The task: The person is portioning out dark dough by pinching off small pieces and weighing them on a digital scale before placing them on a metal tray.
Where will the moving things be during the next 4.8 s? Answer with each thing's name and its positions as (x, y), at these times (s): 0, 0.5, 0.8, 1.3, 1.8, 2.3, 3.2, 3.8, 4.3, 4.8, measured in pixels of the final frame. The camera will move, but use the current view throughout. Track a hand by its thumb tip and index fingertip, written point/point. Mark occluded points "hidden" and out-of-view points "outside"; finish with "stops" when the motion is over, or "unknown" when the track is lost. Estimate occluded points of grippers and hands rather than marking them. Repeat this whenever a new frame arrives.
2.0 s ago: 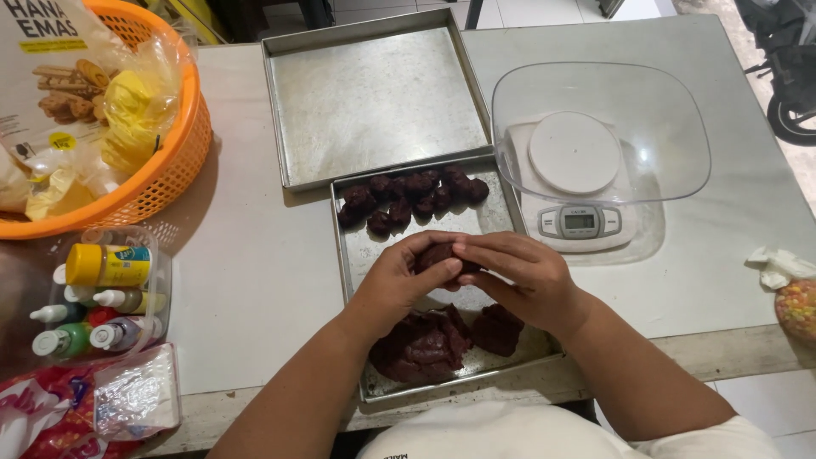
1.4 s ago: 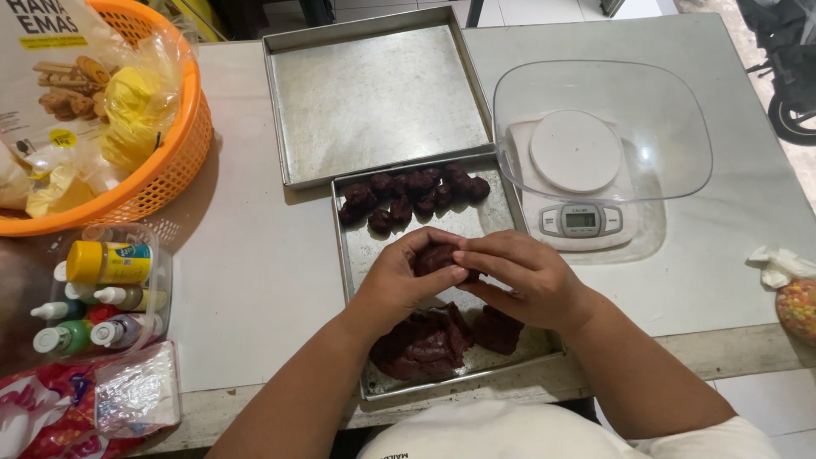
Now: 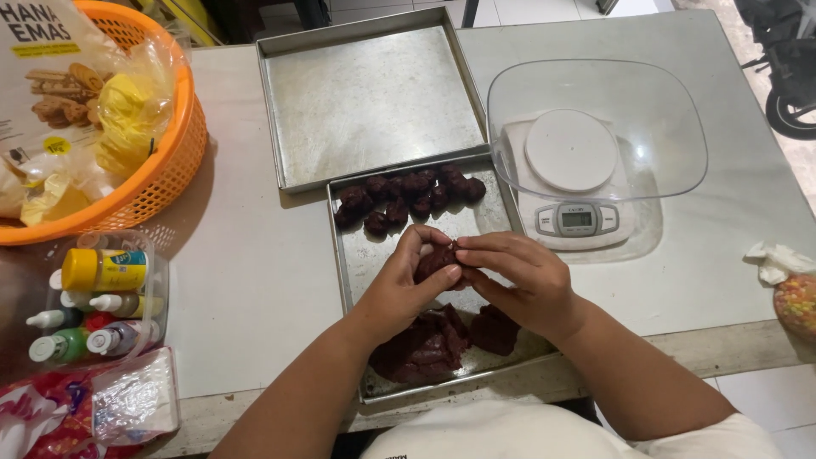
dark red dough lump: (437, 264) (431, 258) (428, 255) (421, 251) (424, 248) (438, 255) (426, 253) (430, 254) (428, 252) (426, 242)
small dark dough ball: (464, 255) (487, 231) (486, 235) (485, 241) (480, 234) (465, 237) (477, 240) (587, 149) (560, 152) (560, 152)
left hand: (460, 271)/(451, 243) (435, 254)/(437, 226) (430, 252)/(434, 223) (424, 246)/(427, 218) (431, 248)/(433, 222) (453, 257)/(450, 228) (430, 247)/(431, 229) (432, 249)/(435, 236) (428, 248)/(432, 230) (427, 262)/(423, 221)
right hand: (462, 267)/(458, 249) (503, 227)/(485, 212) (500, 224)/(481, 211) (494, 232)/(487, 221) (477, 250)/(473, 215) (457, 269)/(457, 234) (486, 241)/(478, 215) (572, 168)/(578, 143) (595, 170)/(595, 163) (453, 307)/(453, 300)

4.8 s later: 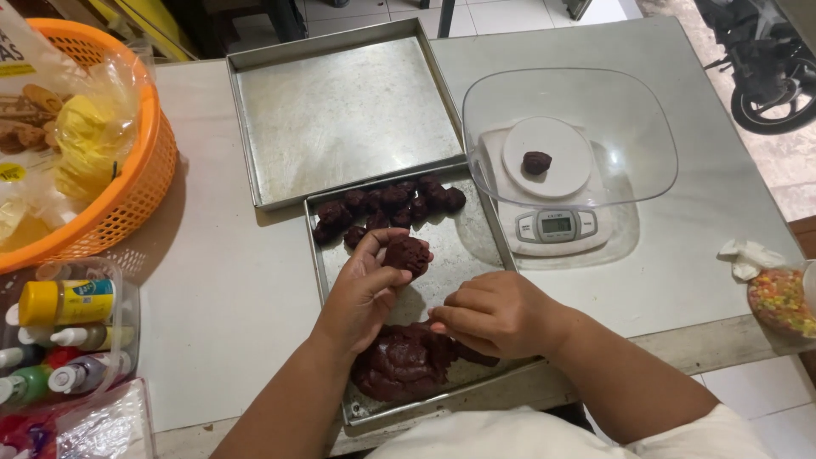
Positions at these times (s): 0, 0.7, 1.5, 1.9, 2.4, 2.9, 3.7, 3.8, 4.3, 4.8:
dark red dough lump: (407, 256) (411, 258) (427, 276) (432, 280) (429, 278) (427, 274) stops
left hand: (408, 277)/(403, 235) (407, 280)/(407, 238) (443, 291)/(446, 251) (441, 287)/(448, 256) (441, 286)/(443, 251) (426, 278)/(432, 250) (422, 271)/(428, 245) stops
right hand: (435, 324)/(435, 316) (435, 316)/(436, 312) (448, 270)/(442, 260) (462, 266)/(457, 252) (449, 272)/(442, 261) (534, 202)/(522, 189) (626, 113)/(617, 102) (757, 142)/(747, 125) (785, 163)/(773, 151) outside/(774, 165)

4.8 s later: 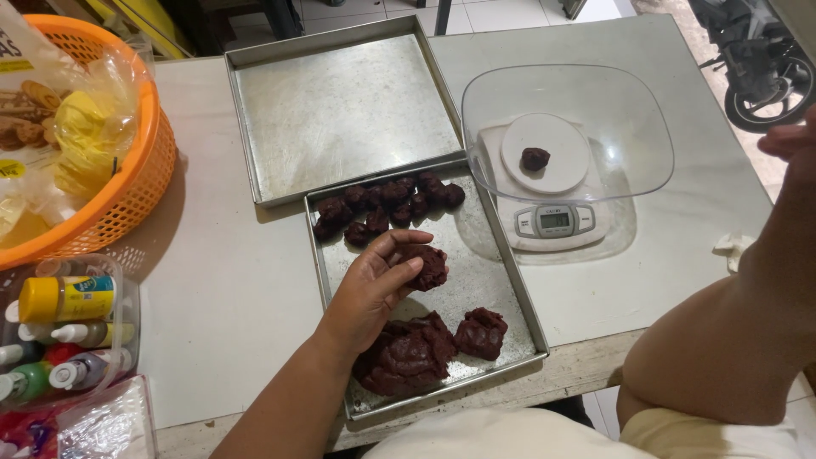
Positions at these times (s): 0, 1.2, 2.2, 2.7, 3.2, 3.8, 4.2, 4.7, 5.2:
right hand: (813, 134)/(769, 160) (451, 265)/(439, 260) (630, 110)/(621, 87) (673, 89)/(669, 73) (656, 105)/(644, 81) (444, 264)/(437, 254) (449, 261)/(440, 252) (595, 137)/(575, 132) (730, 86)/(719, 74)

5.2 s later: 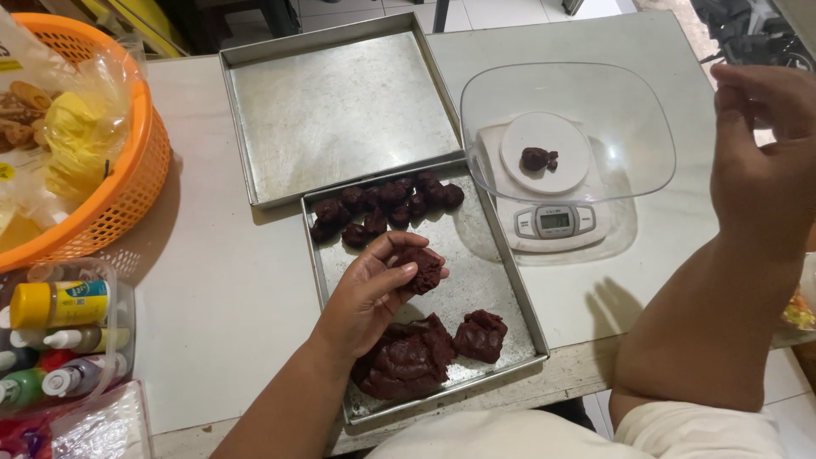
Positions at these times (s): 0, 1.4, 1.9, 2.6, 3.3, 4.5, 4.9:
dark red dough lump: (418, 269) (410, 265) (362, 242) (292, 226) (310, 227) (375, 239) (419, 262)
small dark dough ball: (534, 159) (534, 159) (531, 158) (466, 236) (441, 247) (463, 201) (465, 200)
left hand: (415, 267)/(423, 245) (405, 263)/(415, 238) (355, 235)/(350, 215) (282, 218)/(268, 204) (297, 220)/(284, 204) (370, 236)/(367, 210) (427, 276)/(422, 222)
right hand: (732, 86)/(720, 74) (574, 158)/(566, 145) (542, 170)/(536, 149) (487, 234)/(459, 189) (449, 237)/(440, 223) (472, 248)/(451, 205) (433, 295)/(431, 224)

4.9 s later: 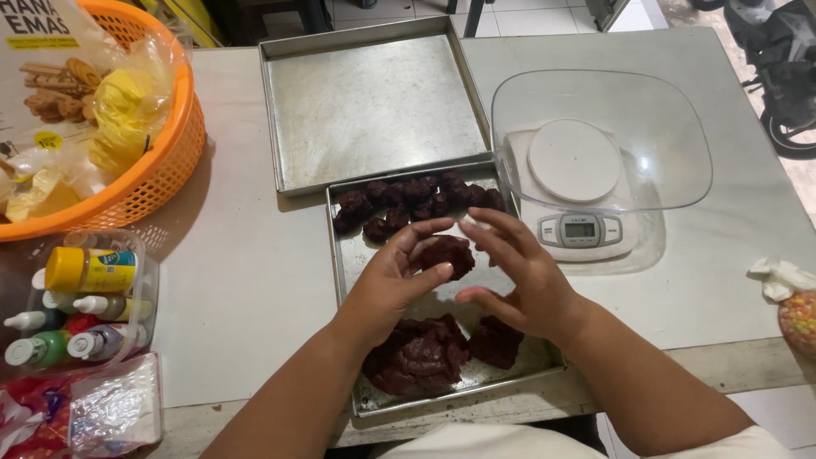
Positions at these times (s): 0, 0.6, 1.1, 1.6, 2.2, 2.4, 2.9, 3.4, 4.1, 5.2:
dark red dough lump: (444, 258) (449, 267) (438, 263) (435, 259) (416, 257) (418, 260) (416, 259) (415, 261) (415, 261) (420, 247)
small dark dough ball: hidden (480, 271) (481, 256) (490, 255) (514, 238) (596, 162) (578, 184) stops
left hand: (452, 272)/(449, 219) (466, 283)/(466, 243) (451, 264)/(456, 240) (441, 257)/(454, 235) (433, 253)/(438, 241) (433, 258)/(441, 249) (429, 250)/(439, 243) (425, 248)/(432, 239) (426, 250)/(431, 243) (423, 251)/(431, 215)
right hand: (456, 292)/(461, 220) (465, 283)/(459, 262) (489, 255)/(477, 218) (489, 275)/(480, 236) (528, 240)/(509, 238) (586, 184)/(591, 154) (652, 124)/(650, 101) (809, 116)/(805, 96) (749, 121)/(741, 107) (436, 262)/(430, 250)

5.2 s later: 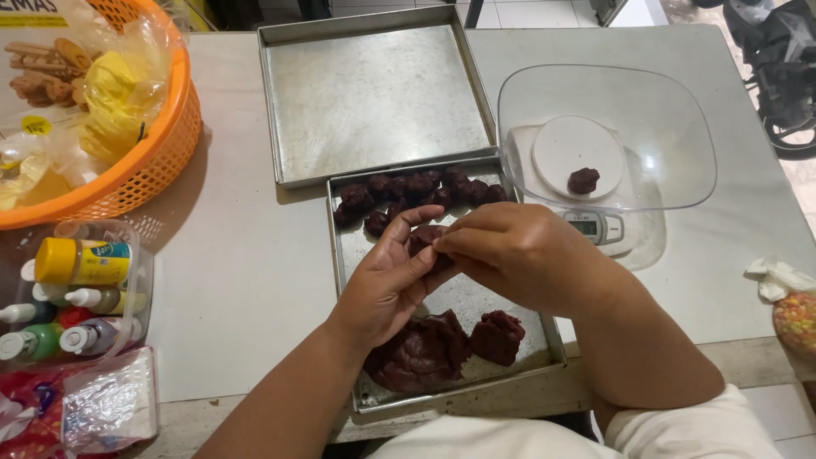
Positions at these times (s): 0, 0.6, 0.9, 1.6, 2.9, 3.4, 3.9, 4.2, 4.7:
dark red dough lump: (430, 245) (431, 247) (432, 248) (431, 249) (411, 239) (388, 230) (349, 216) (315, 210) (318, 208)
small dark dough ball: (583, 181) (583, 181) (583, 181) (583, 181) (583, 181) (586, 181) (553, 184) (514, 193) (482, 186)
left hand: (432, 249)/(440, 212) (431, 253)/(440, 216) (433, 255)/(442, 218) (428, 254)/(439, 219) (412, 243)/(415, 208) (392, 233)/(385, 204) (354, 213)/(342, 191) (320, 202)/(303, 181) (323, 201)/(305, 183)
right hand: (446, 260)/(440, 248) (630, 161)/(610, 158) (606, 181)/(596, 183) (754, 121)/(746, 109) (602, 168)/(596, 163) (592, 196)/(583, 175) (553, 223)/(539, 164) (514, 238)/(488, 181) (471, 185)/(462, 165)

